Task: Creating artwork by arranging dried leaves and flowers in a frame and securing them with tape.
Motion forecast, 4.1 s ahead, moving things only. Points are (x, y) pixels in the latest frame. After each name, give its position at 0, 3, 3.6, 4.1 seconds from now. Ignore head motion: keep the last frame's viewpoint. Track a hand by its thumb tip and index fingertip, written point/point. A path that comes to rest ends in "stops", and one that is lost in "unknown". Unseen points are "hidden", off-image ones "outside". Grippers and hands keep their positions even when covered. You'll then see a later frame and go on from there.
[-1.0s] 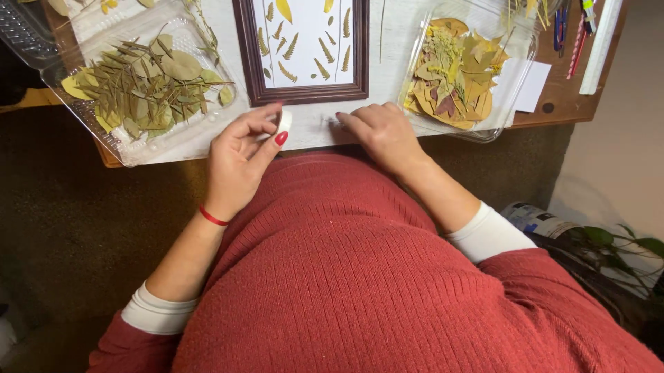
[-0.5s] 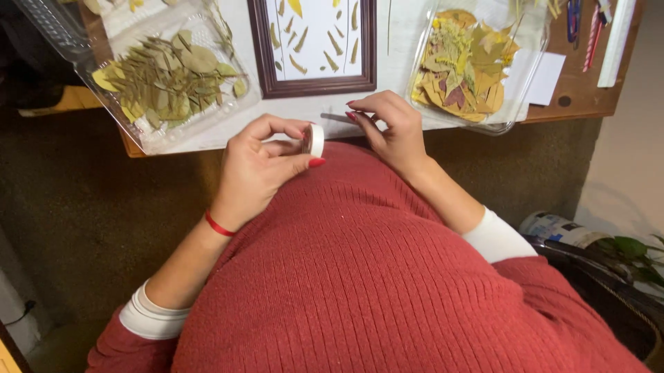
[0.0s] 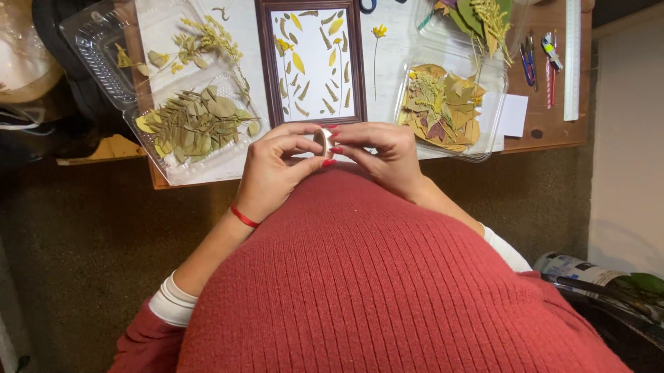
roll of white tape: (325, 143) (307, 166) stops
black and blue scissors: (368, 4) hidden (360, 139) (345, 139)
left hand: (322, 160)/(322, 151) (308, 174)/(311, 154) stops
right hand: (340, 149)/(337, 138) (431, 37)/(435, 34) (415, 165)/(383, 139) (399, 164)/(369, 140)

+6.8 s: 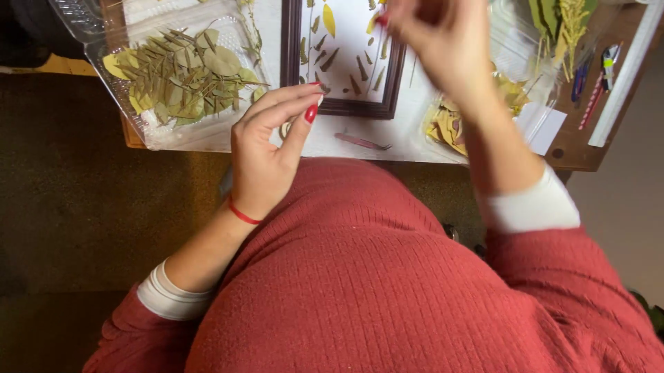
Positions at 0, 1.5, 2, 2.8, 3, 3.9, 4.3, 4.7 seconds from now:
small piece of white tape: (320, 99) hidden hidden hidden hidden hidden hidden (306, 98)
left hand: (310, 112)/(318, 93) (317, 125)/(328, 109) (317, 125)/(326, 106) (316, 123)/(326, 102) (316, 123)/(326, 102) (315, 123)/(322, 102) (315, 122)/(322, 101) (298, 109)/(305, 97)
right hand: (387, 19)/(394, 8) (346, 120)/(386, 111) (346, 122)/(386, 111) (344, 119)/(386, 110) (343, 119)/(386, 111) (341, 118)/(383, 110) (341, 117)/(384, 109) (364, 152)/(367, 141)

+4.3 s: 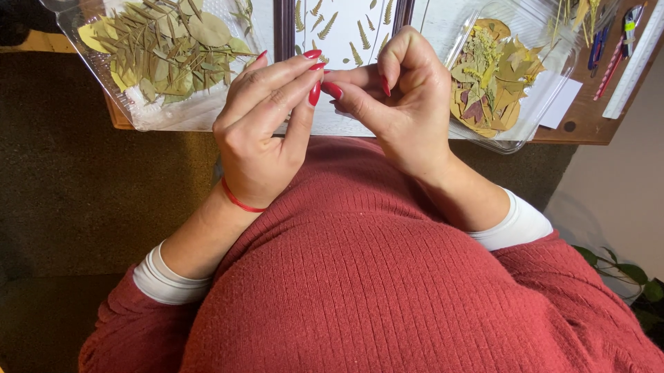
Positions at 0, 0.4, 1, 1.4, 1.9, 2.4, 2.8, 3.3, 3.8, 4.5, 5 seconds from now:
curved metal tweezers: hidden (357, 115) (383, 98) (495, 97) (436, 93) (430, 94) (433, 101) (434, 114) (438, 103) (420, 124) (422, 128)
small piece of white tape: hidden (300, 66) (322, 83) (364, 162) (360, 150) (360, 151) (358, 152) (356, 149) (354, 149) hidden hidden
left hand: (309, 93)/(316, 68) (291, 79)/(298, 65) (307, 97)/(320, 86) (347, 187)/(363, 160) (339, 158)/(359, 147) (341, 158)/(358, 147) (340, 158)/(357, 147) (335, 154)/(354, 144) (332, 151)/(351, 144) (346, 134)/(356, 109) (348, 137)/(359, 112)
right hand: (338, 87)/(387, 77) (366, 127)/(369, 115) (380, 111)/(395, 89) (455, 133)/(469, 77) (403, 121)/(408, 90) (392, 122)/(404, 89) (389, 128)/(405, 90) (393, 132)/(414, 105) (395, 131)/(413, 100) (379, 133)/(372, 125) (379, 131)/(373, 126)

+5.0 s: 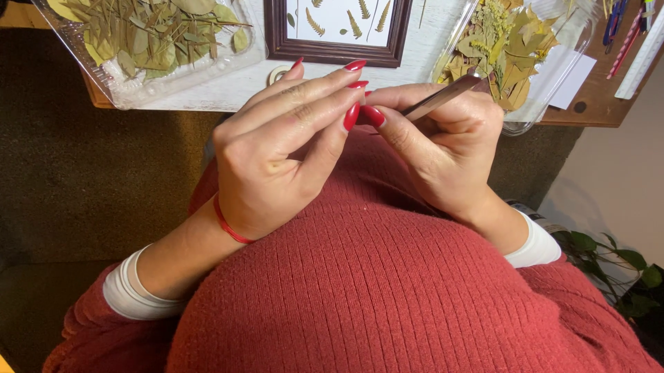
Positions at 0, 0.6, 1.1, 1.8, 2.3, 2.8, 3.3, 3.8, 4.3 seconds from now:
left hand: (346, 112)/(358, 83) (348, 112)/(360, 86) (347, 111)/(359, 85) (343, 108)/(355, 82) (343, 110)/(355, 82) (342, 110)/(351, 91) stops

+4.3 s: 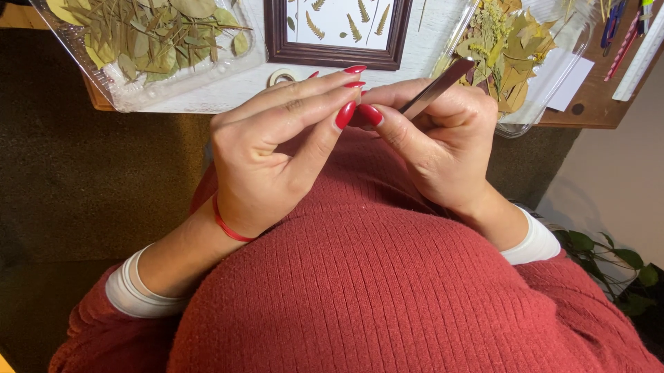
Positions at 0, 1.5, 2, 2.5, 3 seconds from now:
curved metal tweezers: (423, 99) (421, 80) (428, 86) stops
left hand: (341, 108)/(349, 92) (348, 115)/(359, 91) (353, 116)/(369, 93) (354, 116)/(369, 94) (347, 122)/(365, 100)
right hand: (376, 109)/(370, 104) (388, 103)/(367, 97) (392, 111)/(372, 106) stops

